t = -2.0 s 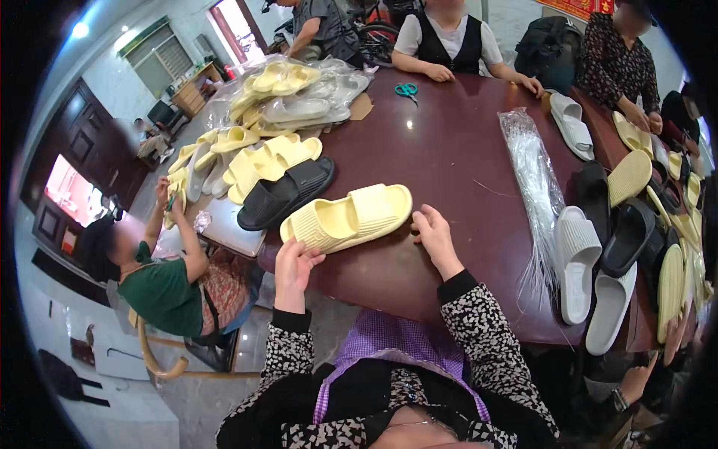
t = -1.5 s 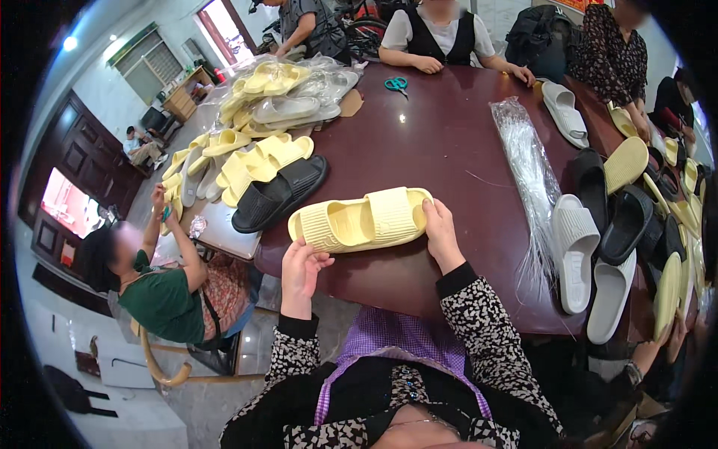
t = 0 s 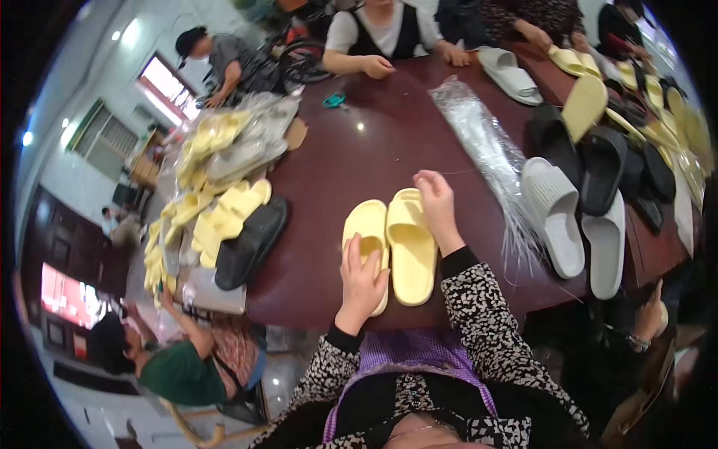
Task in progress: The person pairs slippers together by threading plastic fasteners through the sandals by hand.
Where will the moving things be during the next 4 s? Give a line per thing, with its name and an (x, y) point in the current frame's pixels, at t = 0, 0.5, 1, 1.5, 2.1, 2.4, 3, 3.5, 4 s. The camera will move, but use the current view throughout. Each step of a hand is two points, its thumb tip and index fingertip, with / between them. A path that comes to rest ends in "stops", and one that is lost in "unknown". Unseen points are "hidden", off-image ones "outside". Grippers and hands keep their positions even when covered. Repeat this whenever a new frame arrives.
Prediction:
yellow ribbed slipper: (365, 249) (369, 243) (377, 276) stops
thin clear plastic fastener: (440, 174) (445, 167) (429, 184) (426, 201) hidden hidden hidden hidden hidden
left hand: (385, 271)/(379, 252) (390, 265)/(386, 246) (304, 296)/(298, 285) (293, 320)/(291, 316) (310, 353)/(309, 349) (308, 378)/(305, 372) (380, 438)/(363, 430) stops
right hand: (423, 178)/(422, 173) (432, 175)/(428, 170) (432, 189)/(428, 185) (436, 207)/(432, 202) (432, 311)/(427, 302) (330, 380)/(327, 371) (322, 379)/(316, 370) (325, 369)/(320, 364) (325, 380)/(322, 375)

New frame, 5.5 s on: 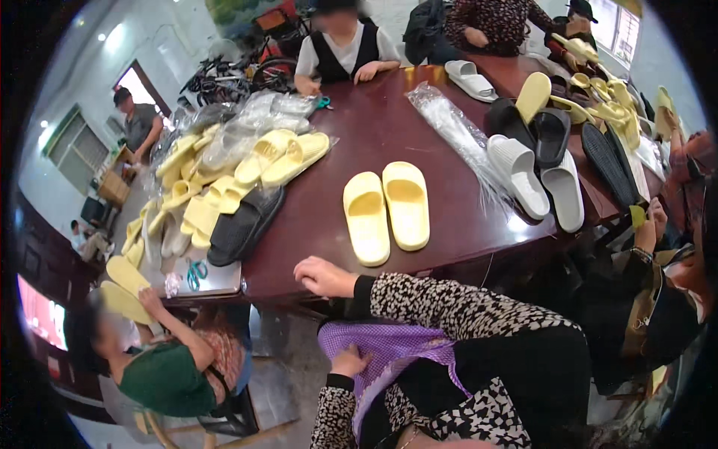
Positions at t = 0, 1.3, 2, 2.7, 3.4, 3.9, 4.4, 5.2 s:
thin clear plastic fastener: hidden (503, 261) (489, 232) (467, 230) (374, 229) hidden hidden (414, 218)
left hand: (372, 355)/(351, 346) (419, 317)/(408, 314) (490, 238)/(493, 225) (469, 247)/(470, 248) (398, 264)/(404, 264) (401, 277)/(406, 276) (419, 285)/(423, 287) (411, 226)/(415, 219)
right hand: (304, 280)/(302, 279) (511, 241)/(509, 234) (493, 233)/(494, 228) (480, 176)/(477, 162) (479, 167)/(478, 155) (450, 231)/(438, 229) (430, 249)/(425, 249) (442, 160)/(440, 159)

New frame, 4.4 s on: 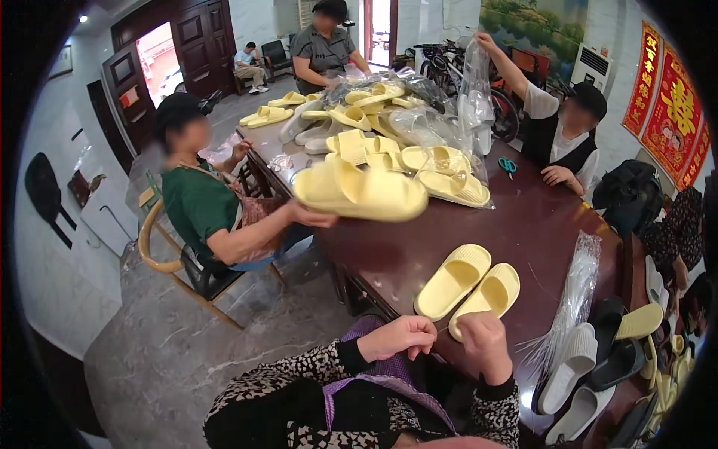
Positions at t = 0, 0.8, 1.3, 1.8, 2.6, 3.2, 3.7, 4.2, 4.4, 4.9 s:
yellow ribbed slipper: (452, 282) (452, 282) (452, 282) (452, 282) (452, 282) (452, 282) (472, 257) (471, 262) (467, 265) (464, 269)
thin clear plastic fastener: hidden (480, 296) (489, 305) (477, 297) (488, 291) (517, 265) (535, 247) (513, 233) (499, 225) (483, 223)
left hand: (432, 338)/(433, 342) (472, 299)/(480, 298) (474, 316)/(481, 313) (461, 307)/(466, 305) (470, 299)/(472, 298) (485, 289)/(483, 288) (480, 268)/(482, 267) (485, 266)/(486, 265) (480, 267)/(482, 263) (476, 268)/(478, 264)
right hand: (465, 325)/(464, 321) (536, 282)/(536, 280) (527, 304)/(529, 305) (509, 305)/(511, 306) (514, 285)/(514, 284) (544, 278)/(544, 271) (525, 253)/(528, 254) (513, 250)/(514, 246) (505, 241)/(505, 240) (489, 234)/(489, 232)

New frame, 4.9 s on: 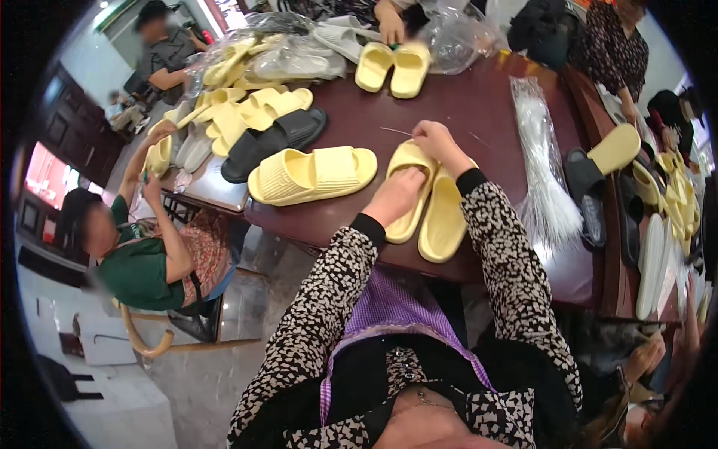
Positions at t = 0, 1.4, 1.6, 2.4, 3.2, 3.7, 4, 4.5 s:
yellow ribbed slipper: (408, 187) (418, 200) (415, 195) stops
thin clear plastic fastener: (399, 131) (466, 151) (463, 150) (466, 120) (447, 133) (444, 131) (444, 138) (442, 146)
left hand: (419, 185)/(419, 180) (431, 232)/(427, 214) (431, 201)/(429, 191) (446, 133)/(447, 133) (436, 128)/(440, 129) (437, 130)/(440, 130) (437, 137)/(440, 136) (438, 144)/(440, 143)
right hand: (414, 138)/(413, 136) (469, 161)/(469, 154) (465, 163)/(465, 154) (469, 134)/(467, 131) (455, 142)/(454, 140) (453, 139)/(452, 135) (452, 142)/(451, 139) (448, 147)/(447, 143)

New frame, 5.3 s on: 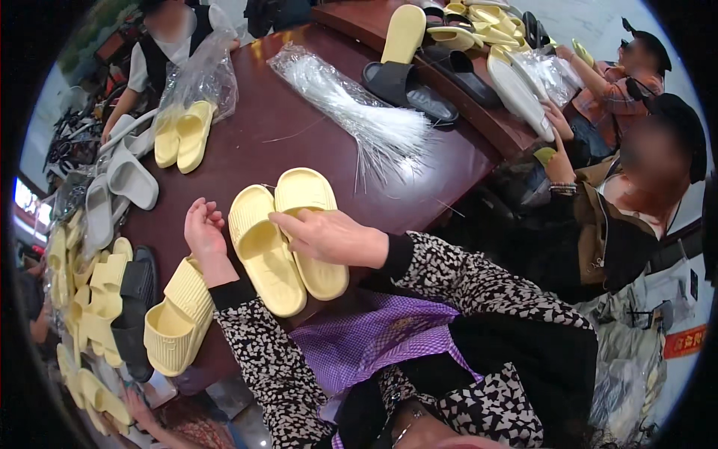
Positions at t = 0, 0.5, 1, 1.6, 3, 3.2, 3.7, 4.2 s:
yellow ribbed slipper: (265, 249) (298, 224) (454, 36) hidden hidden hidden hidden hidden
yellow ribbed slipper: (312, 230) (314, 170) (488, 32) hidden hidden hidden hidden hidden
yellow ribbed slipper: (174, 335) (174, 335) (174, 335) (174, 335) (217, 365) (218, 351) (246, 266) (246, 266)
yellow ribbed slipper: (188, 294) (188, 294) (188, 294) (188, 294) (289, 250) (310, 227) (306, 233) (306, 233)
left hand: (201, 205)/(202, 199) (198, 213)/(198, 208) (204, 231)/(205, 222) (203, 406)/(194, 404) (221, 442)/(210, 429) (179, 408)/(172, 391) (245, 296)/(232, 280) (293, 327)/(289, 316)
right hand: (297, 242)/(281, 220) (298, 186)/(290, 178) (461, 9)/outside (259, 275)/(246, 274) (324, 191)/(307, 189) (298, 147)/(283, 149) (392, 132)/(389, 124) (435, 168)/(435, 161)

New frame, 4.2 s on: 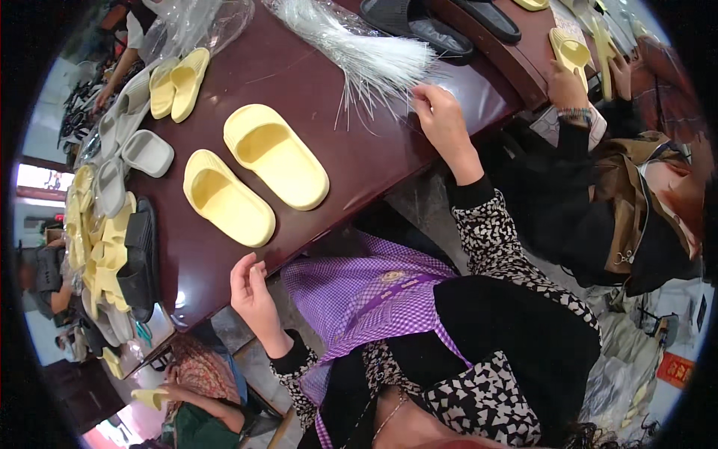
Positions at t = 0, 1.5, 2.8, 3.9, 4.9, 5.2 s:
yellow ribbed slipper: (228, 199) (228, 199) (228, 199) (228, 199) (233, 222) (224, 228)
thin clear plastic fastener: (411, 94) (303, 248) (248, 121) (236, 122) (172, 188) (178, 170)
left hand: (253, 267)/(250, 256) (296, 274)/(290, 271) (250, 199)/(250, 200) (251, 214)/(251, 218) (224, 215)/(220, 211) (204, 225)/(196, 217)
right hand: (418, 99)/(419, 90) (337, 213)/(317, 216) (254, 113)/(262, 103) (251, 122)/(255, 120) (185, 189)/(187, 188) (184, 165)/(185, 164)

